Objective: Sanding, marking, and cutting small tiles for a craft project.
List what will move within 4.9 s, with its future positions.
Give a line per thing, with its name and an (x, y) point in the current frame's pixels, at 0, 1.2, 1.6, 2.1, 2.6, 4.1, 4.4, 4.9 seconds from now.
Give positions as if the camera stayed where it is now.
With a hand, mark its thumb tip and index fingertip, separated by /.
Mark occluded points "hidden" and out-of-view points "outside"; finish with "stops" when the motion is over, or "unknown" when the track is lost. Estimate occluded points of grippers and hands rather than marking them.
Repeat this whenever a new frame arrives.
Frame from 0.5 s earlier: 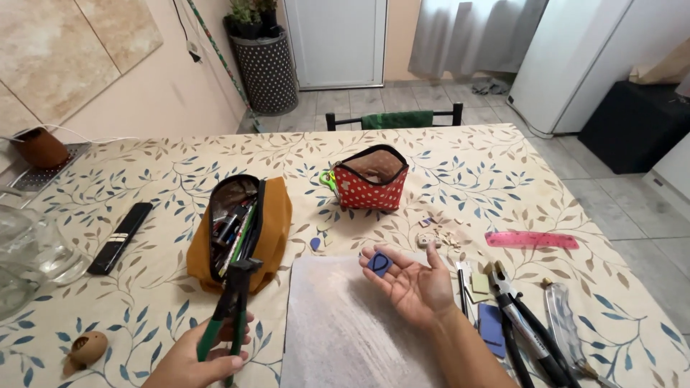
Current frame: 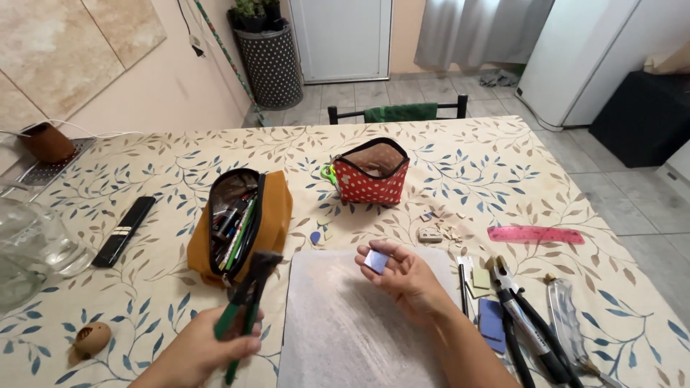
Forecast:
green-handled tile nippers: (247, 302) (313, 282) (316, 286) (315, 289) (316, 291) (317, 300) (317, 302) (305, 284)
small blue tile with black teardrop outline: (375, 261) (372, 266) (373, 266) (368, 270) (368, 272) (367, 276) (367, 277) (371, 271)
left hand: (264, 334)/(263, 327) (290, 302)/(314, 276) (296, 307)/(318, 282) (293, 309)/(315, 283) (290, 308)/(314, 292) (301, 320)/(301, 320) (304, 322)/(305, 324) (291, 309)/(300, 288)
right hand: (373, 283)/(371, 245) (367, 283)/(363, 249) (369, 282)/(365, 248) (364, 287)/(359, 253) (364, 291)/(359, 253) (366, 296)/(358, 261) (366, 296)/(357, 261) (367, 287)/(361, 256)

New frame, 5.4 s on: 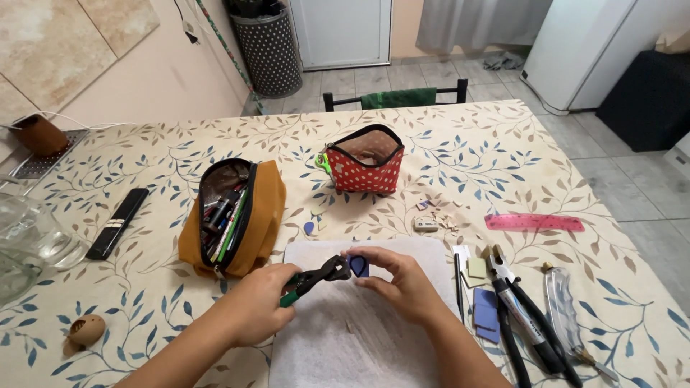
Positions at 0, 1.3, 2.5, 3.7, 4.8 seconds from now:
left hand: (289, 307)/(302, 286) (281, 297)/(293, 281) (274, 305)/(283, 302) (286, 301)/(300, 283) (283, 300)/(296, 295)

